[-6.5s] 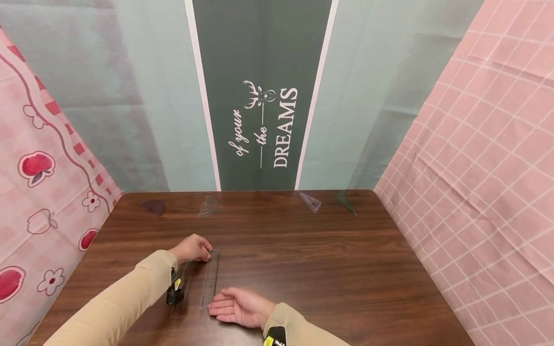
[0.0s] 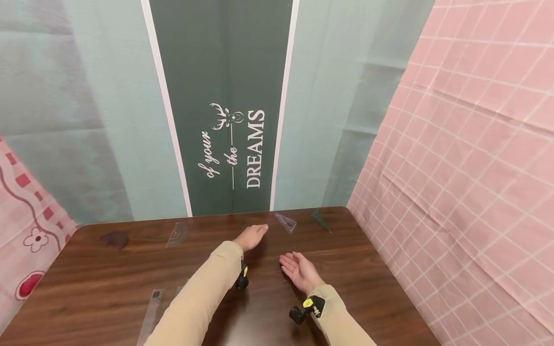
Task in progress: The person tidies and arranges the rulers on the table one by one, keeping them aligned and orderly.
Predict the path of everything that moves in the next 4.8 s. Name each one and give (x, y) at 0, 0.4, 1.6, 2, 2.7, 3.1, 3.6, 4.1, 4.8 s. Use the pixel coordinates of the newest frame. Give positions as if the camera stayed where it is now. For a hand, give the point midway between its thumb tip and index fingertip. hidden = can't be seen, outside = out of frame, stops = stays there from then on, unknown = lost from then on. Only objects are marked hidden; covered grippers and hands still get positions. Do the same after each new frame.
left hand: (272, 228) (269, 226) (272, 224) (276, 231) (279, 225) (282, 223) (290, 226) (287, 227) (284, 224)

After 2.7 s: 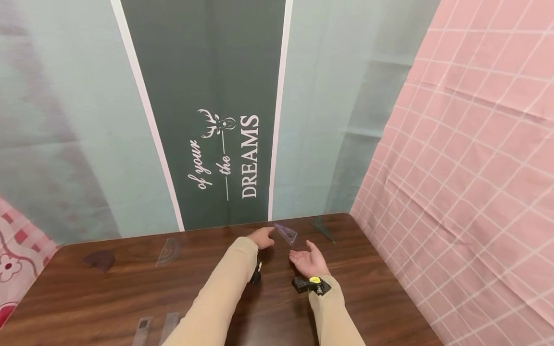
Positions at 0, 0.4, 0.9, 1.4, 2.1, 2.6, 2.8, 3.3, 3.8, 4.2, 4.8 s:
purple transparent set square: (287, 234) (287, 234) (288, 232) (286, 233) (286, 232) (287, 234) (285, 236) (286, 236) (286, 236) (285, 239) (279, 246)
left hand: (279, 237) (282, 235) (290, 237) (287, 238) (283, 235) (279, 235) (279, 237) (279, 238) (280, 238) (274, 234) (260, 244)

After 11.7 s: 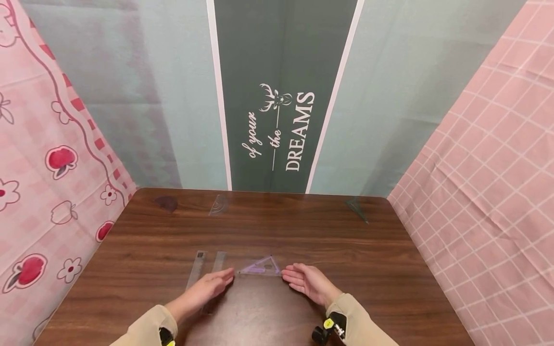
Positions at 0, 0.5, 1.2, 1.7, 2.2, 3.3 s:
purple transparent set square: (264, 267) (262, 275) (260, 285) (258, 291) (257, 295) (256, 298)
left hand: (232, 279) (230, 287) (228, 298) (226, 305) stops
right hand: (295, 270) (293, 277) (292, 288) (291, 295) (289, 299) (289, 300)

